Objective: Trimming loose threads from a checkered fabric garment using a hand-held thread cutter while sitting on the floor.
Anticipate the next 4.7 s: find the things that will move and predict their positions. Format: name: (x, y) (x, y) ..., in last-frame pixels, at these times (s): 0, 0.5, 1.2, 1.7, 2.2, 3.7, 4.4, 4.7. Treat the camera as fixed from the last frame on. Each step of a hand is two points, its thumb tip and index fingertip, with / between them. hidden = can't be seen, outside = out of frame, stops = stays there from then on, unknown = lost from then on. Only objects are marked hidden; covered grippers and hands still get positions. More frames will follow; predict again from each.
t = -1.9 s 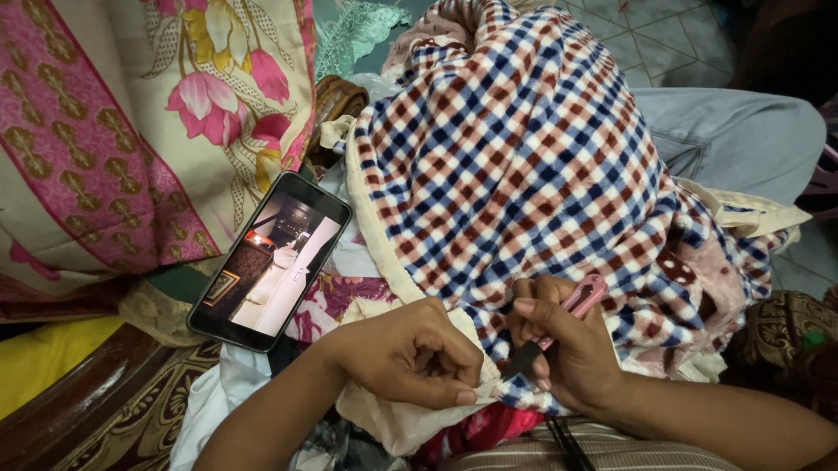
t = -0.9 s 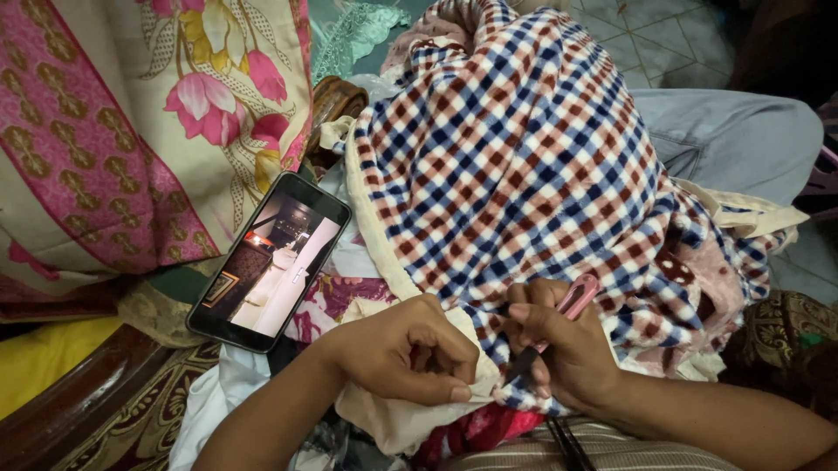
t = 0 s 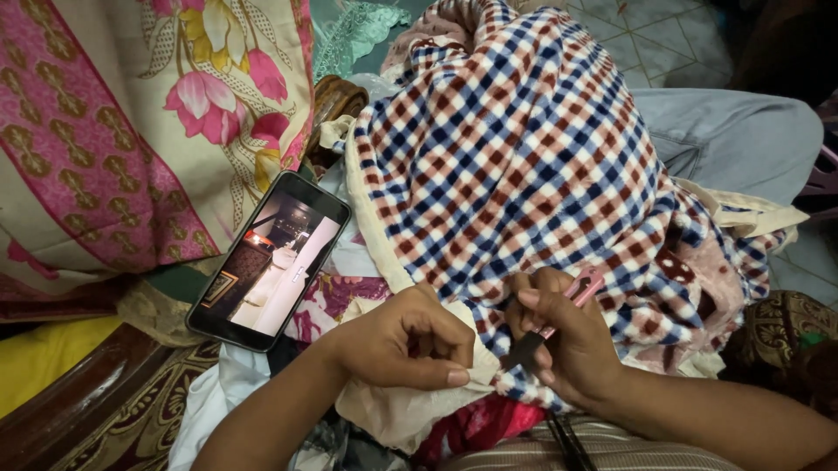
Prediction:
pink thread snips: (551, 322) (551, 323) (549, 324) (553, 333) (549, 335) (545, 336) (542, 334) (541, 341)
left hand: (461, 380)/(439, 389) (459, 381)/(440, 390) (458, 383)/(436, 390) (456, 379)/(439, 387) (454, 376)/(436, 384) (445, 373)/(430, 381) stops
right hand: (526, 299)/(551, 325) (526, 301)/(551, 325) (527, 300)/(546, 324) (549, 309)/(551, 325) (552, 318)/(547, 329) (578, 311)/(543, 328) (570, 306)/(541, 326) (581, 327)/(537, 332)

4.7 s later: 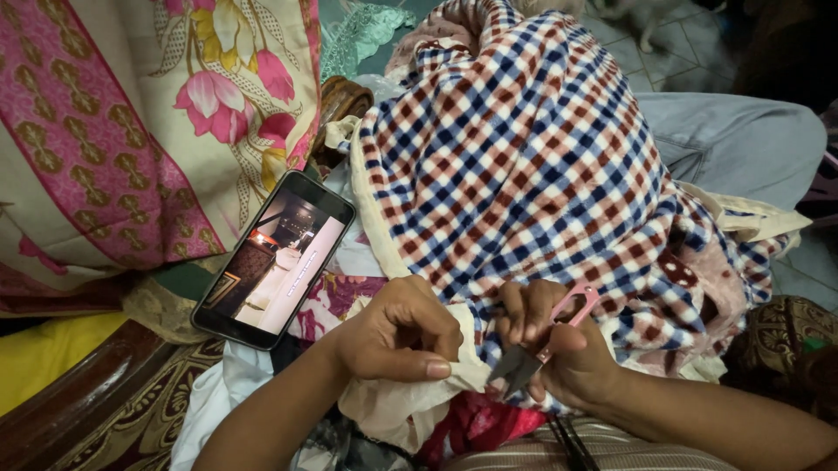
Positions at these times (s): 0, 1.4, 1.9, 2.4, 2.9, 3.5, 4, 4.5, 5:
pink thread snips: (545, 341) (538, 335) (538, 339) (561, 325) (583, 311) (663, 350) (631, 281) (602, 220) (576, 165)
checkered fleece fabric with cream trim: (526, 199) (527, 200) (526, 199) (533, 196) (547, 191) (558, 200) (612, 233) (591, 239) (550, 229)
left hand: (442, 371)/(430, 380) (418, 373)/(405, 380) (410, 383)/(397, 385) (465, 276)/(467, 286) (444, 262)/(439, 252) (471, 359)/(501, 310) (454, 332)/(511, 290) (527, 445)/(551, 435) (445, 436)/(461, 436)
right hand: (585, 328)/(540, 333) (575, 307)/(539, 325) (572, 320)/(537, 332) (698, 307)/(694, 349) (552, 320)/(545, 295) (604, 354)/(591, 358) unknown

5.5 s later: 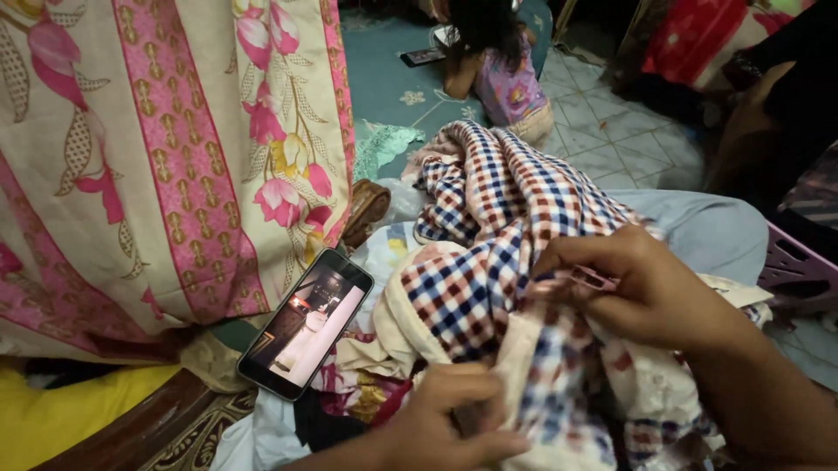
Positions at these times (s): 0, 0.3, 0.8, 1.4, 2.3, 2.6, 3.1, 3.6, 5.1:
pink thread snips: (585, 277) (531, 282) (594, 359) (558, 280) (562, 308) (558, 315) (571, 277) (577, 308) (602, 389)
checkered fleece fabric with cream trim: (537, 281) (537, 279) (540, 263) (543, 268) (545, 270) (546, 268) (543, 269) (542, 266) (549, 262)
left hand: (520, 449)/(478, 437) (405, 435)/(411, 432) (507, 362)/(487, 304) (481, 350)/(479, 320) (479, 376)/(483, 371) (483, 370)/(483, 367) (483, 393)/(496, 387) (472, 398)/(498, 374) (512, 427)/(492, 397)
right hand: (565, 298)/(543, 300) (504, 302)/(507, 298) (640, 255)/(579, 319) (567, 243)/(546, 268) (532, 284)/(556, 320) (518, 301)/(548, 331) (608, 265)/(572, 267) (592, 310)/(584, 296) (579, 421)/(583, 412)

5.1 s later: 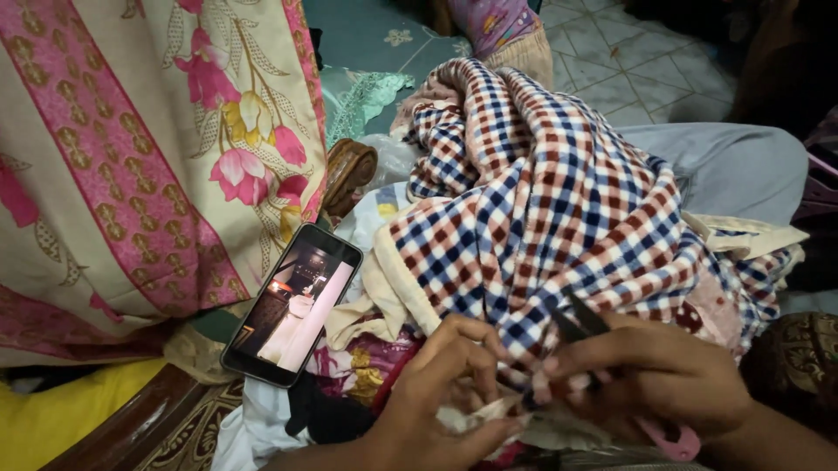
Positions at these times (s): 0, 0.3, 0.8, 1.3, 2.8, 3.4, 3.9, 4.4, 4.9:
pink thread snips: (618, 377) (620, 365) (608, 394) (662, 343) (620, 408) (615, 414) stops
left hand: (514, 425)/(490, 394) (514, 422)/(498, 362) (493, 390)/(494, 370) (508, 412)/(494, 414) (521, 423)/(542, 358) (514, 425)/(543, 360) (519, 429)/(545, 357) stops
right hand: (593, 414)/(597, 403) (598, 400)/(591, 389) (571, 440)/(585, 429) (597, 369)/(626, 383) (568, 379)/(616, 416) (559, 381)/(608, 418) (564, 387)/(612, 421) (572, 391)/(611, 421) (562, 386)/(614, 424)

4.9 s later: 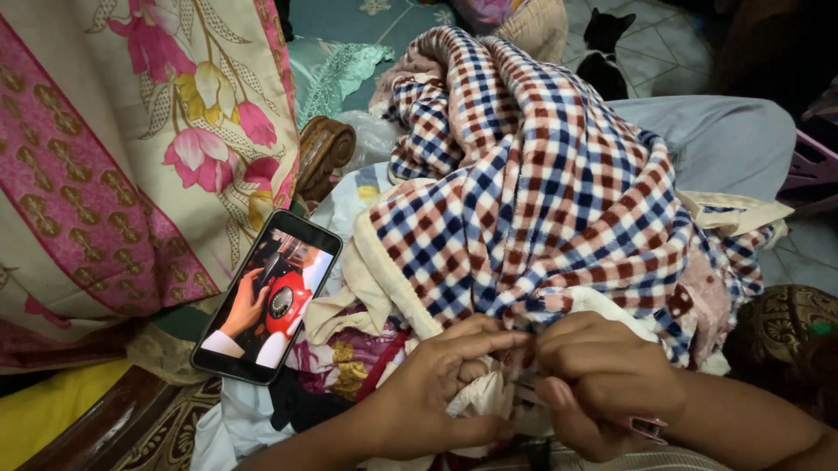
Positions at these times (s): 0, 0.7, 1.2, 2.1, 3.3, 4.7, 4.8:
pink thread snips: (600, 411) (598, 416) (628, 420) (604, 417) (588, 369) (599, 416) (612, 419)
checkered fleece fabric with cream trim: (538, 205) (537, 207) (535, 206) (535, 205) (530, 210) (513, 190) (511, 194)
left hand: (500, 430)/(530, 345) (501, 434)/(529, 344) (501, 447)/(535, 343) (499, 447)/(533, 340) (493, 391)/(480, 301) (413, 359)/(411, 367) (447, 391)/(434, 389)
right hand: (546, 381)/(600, 420) (543, 386)/(594, 421) (556, 395)/(612, 430) (544, 393)/(600, 428) (525, 373)/(549, 367) (529, 378)/(586, 395) (549, 382)/(597, 390)

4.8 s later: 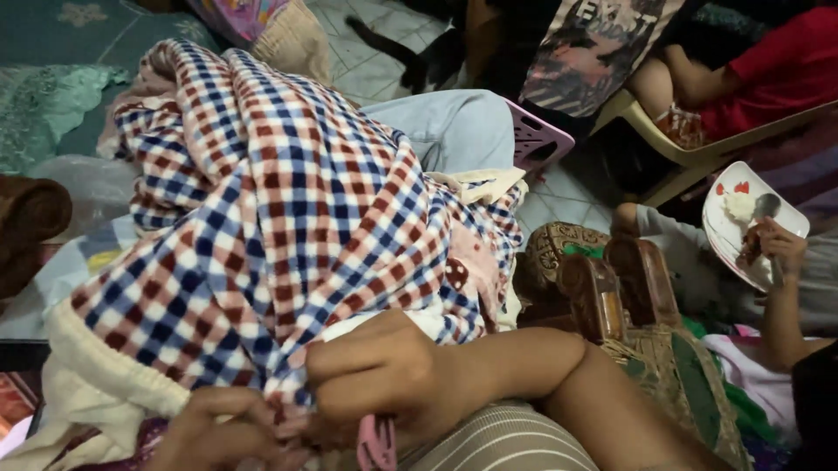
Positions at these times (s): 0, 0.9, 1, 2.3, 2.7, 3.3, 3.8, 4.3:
pink thread snips: (376, 441) (370, 379) (352, 354) (350, 423) (353, 428) (378, 413) (357, 434) (364, 432)
checkered fleece fabric with cream trim: (288, 235) (295, 231) (297, 230) (262, 242) stops
left hand: (284, 457)/(269, 461) outside/(318, 399) outside/(321, 396) outside/(315, 369) outside/(317, 370) outside/(316, 368) outside/(311, 373) outside/(316, 368)
right hand: (308, 430)/(363, 416) (333, 426)/(344, 460) (320, 385)/(329, 435) (289, 424)/(329, 445) (289, 429)/(321, 453) (321, 423)/(354, 440) (298, 441)/(333, 455) (304, 440)/(335, 456)

